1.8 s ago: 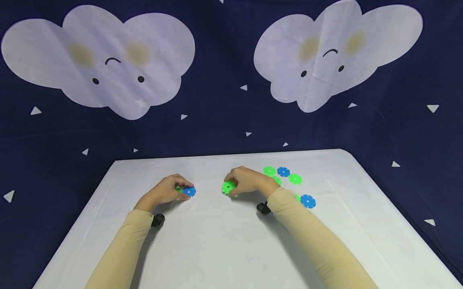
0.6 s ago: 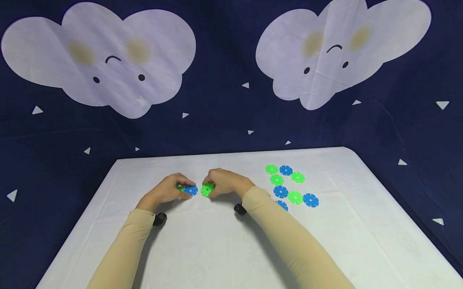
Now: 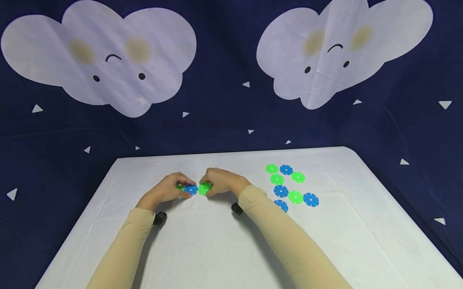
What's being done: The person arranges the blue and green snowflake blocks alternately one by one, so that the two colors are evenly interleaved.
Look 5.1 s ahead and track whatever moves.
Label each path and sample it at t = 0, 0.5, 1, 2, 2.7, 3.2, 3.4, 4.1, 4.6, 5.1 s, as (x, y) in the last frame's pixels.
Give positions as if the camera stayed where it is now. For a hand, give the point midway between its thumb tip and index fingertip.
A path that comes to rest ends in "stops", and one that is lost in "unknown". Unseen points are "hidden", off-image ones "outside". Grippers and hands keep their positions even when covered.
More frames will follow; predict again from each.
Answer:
left hand: (193, 191) (194, 191) (193, 191) (196, 188) (205, 189) (208, 190) stops
right hand: (204, 191) (204, 190) (204, 190) (222, 185) (265, 198) (277, 205) (278, 207) (280, 209) stops

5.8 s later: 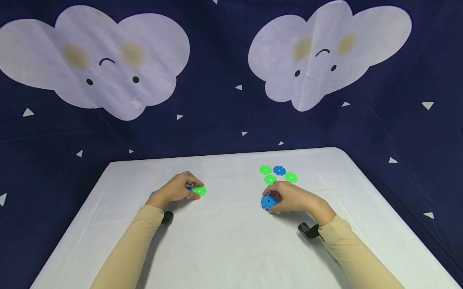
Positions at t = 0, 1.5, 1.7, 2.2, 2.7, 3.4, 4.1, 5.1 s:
blue snowflake block: (268, 202) (234, 188) (228, 188) (220, 189) (216, 189) stops
right hand: (268, 205) (232, 190) (227, 190) (218, 192) (215, 191) (212, 191) (212, 190) (228, 180)

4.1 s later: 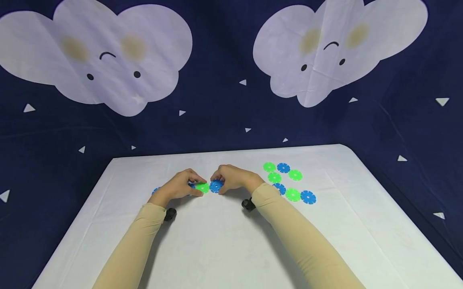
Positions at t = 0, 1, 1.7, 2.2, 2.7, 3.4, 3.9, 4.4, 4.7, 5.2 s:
left hand: (205, 190) (205, 190) (205, 190) (205, 190) (205, 190) (215, 187) stops
right hand: (215, 188) (231, 178) (221, 186) (220, 188) (219, 188) (252, 167) (265, 168) stops

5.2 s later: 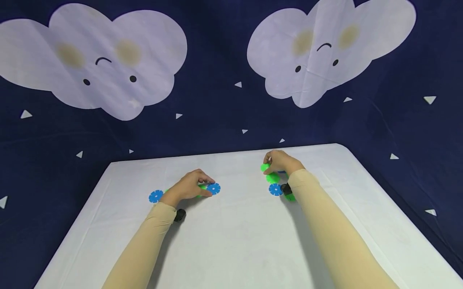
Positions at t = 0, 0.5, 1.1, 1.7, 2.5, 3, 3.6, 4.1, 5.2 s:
green snowflake block: (266, 168) (267, 167) (267, 166) (268, 167) (258, 166) (248, 173) (236, 179) (230, 184) (227, 185)
right hand: (265, 169) (267, 169) (265, 168) (268, 169) (258, 169) (247, 174) (235, 182) (229, 187) (226, 188)

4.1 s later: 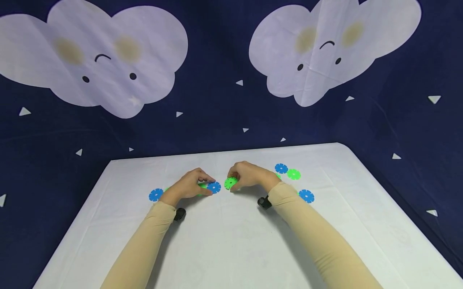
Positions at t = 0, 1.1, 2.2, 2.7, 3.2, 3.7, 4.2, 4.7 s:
right hand: (230, 186) (227, 187) (226, 187) (241, 177) (271, 187) (275, 191) stops

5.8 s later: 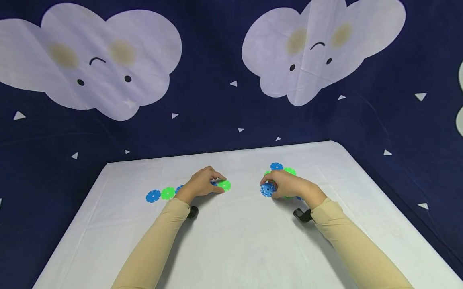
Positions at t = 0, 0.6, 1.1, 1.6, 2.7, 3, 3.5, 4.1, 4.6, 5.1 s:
blue snowflake block: (268, 189) (264, 188) (255, 186) (244, 185) (238, 184) stops
left hand: (226, 186) (225, 186) (225, 187) (225, 186) (225, 186) (225, 186) (225, 187) (225, 186) (234, 183) (237, 184)
right hand: (268, 192) (264, 191) (254, 188) (243, 187) (237, 186) (237, 186) (236, 186) (254, 174) (271, 175) (271, 177)

